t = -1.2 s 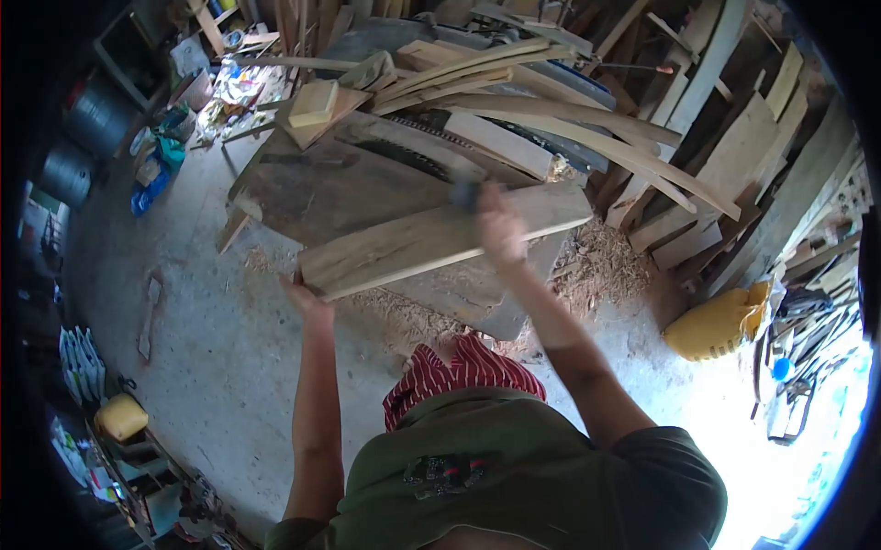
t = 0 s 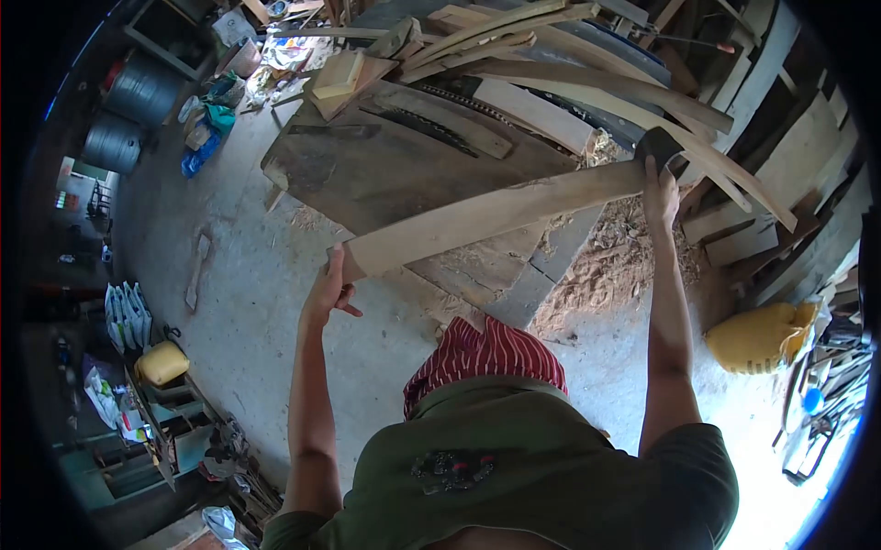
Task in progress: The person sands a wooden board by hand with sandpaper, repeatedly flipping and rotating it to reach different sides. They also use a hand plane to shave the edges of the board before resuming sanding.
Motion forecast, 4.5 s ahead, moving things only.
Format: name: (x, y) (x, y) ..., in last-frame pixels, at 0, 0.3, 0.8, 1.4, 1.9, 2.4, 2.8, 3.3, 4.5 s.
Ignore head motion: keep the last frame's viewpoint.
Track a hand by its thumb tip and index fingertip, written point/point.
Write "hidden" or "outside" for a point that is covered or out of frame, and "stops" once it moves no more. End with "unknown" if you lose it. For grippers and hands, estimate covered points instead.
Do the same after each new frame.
long curved wooden board: (493, 213) (478, 209) (457, 216) (465, 217) (487, 208) (490, 206) (473, 214) (512, 204) (504, 202)
dark sandpaper pad: (658, 147) (629, 139) (620, 150) (542, 168) (342, 241) (407, 230) (619, 169) (638, 161) (634, 159)
left hand: (339, 243)/(356, 262) (341, 239)/(334, 238) (372, 274)/(347, 243) (376, 271)/(351, 243) (374, 270)/(351, 244) (373, 272)/(351, 246) (367, 274)/(345, 240) (475, 236)/(456, 183) (474, 232)/(455, 184)
right hand: (648, 158)/(655, 169) (629, 159)/(636, 147) (603, 156)/(617, 150) (532, 173)/(536, 157) (373, 257)/(358, 233) (422, 263)/(409, 235) (595, 188)/(598, 160) (616, 175)/(619, 148) (616, 177)/(630, 148)

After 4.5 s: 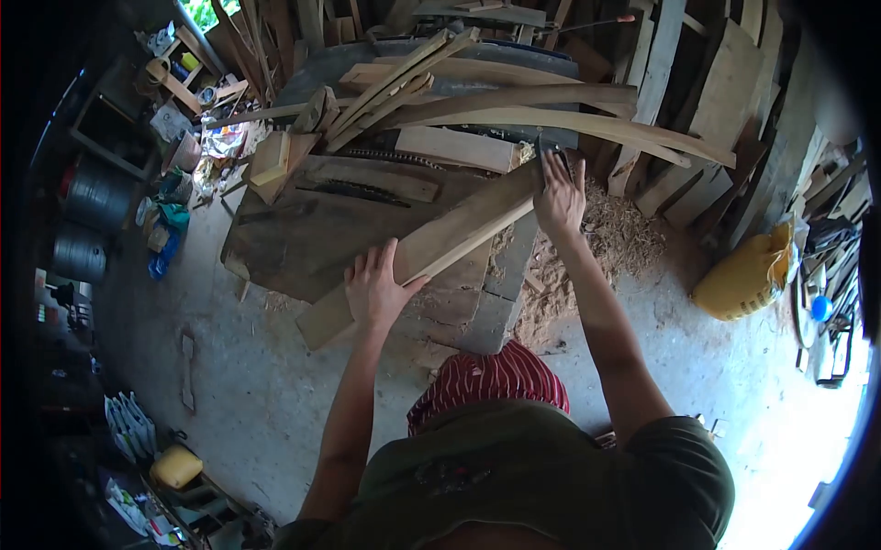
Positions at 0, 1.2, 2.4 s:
dark sandpaper pad: (552, 162) (557, 153) (572, 169)
right hand: (540, 185)/(546, 153) (547, 174)/(547, 146) (557, 181)/(570, 160)

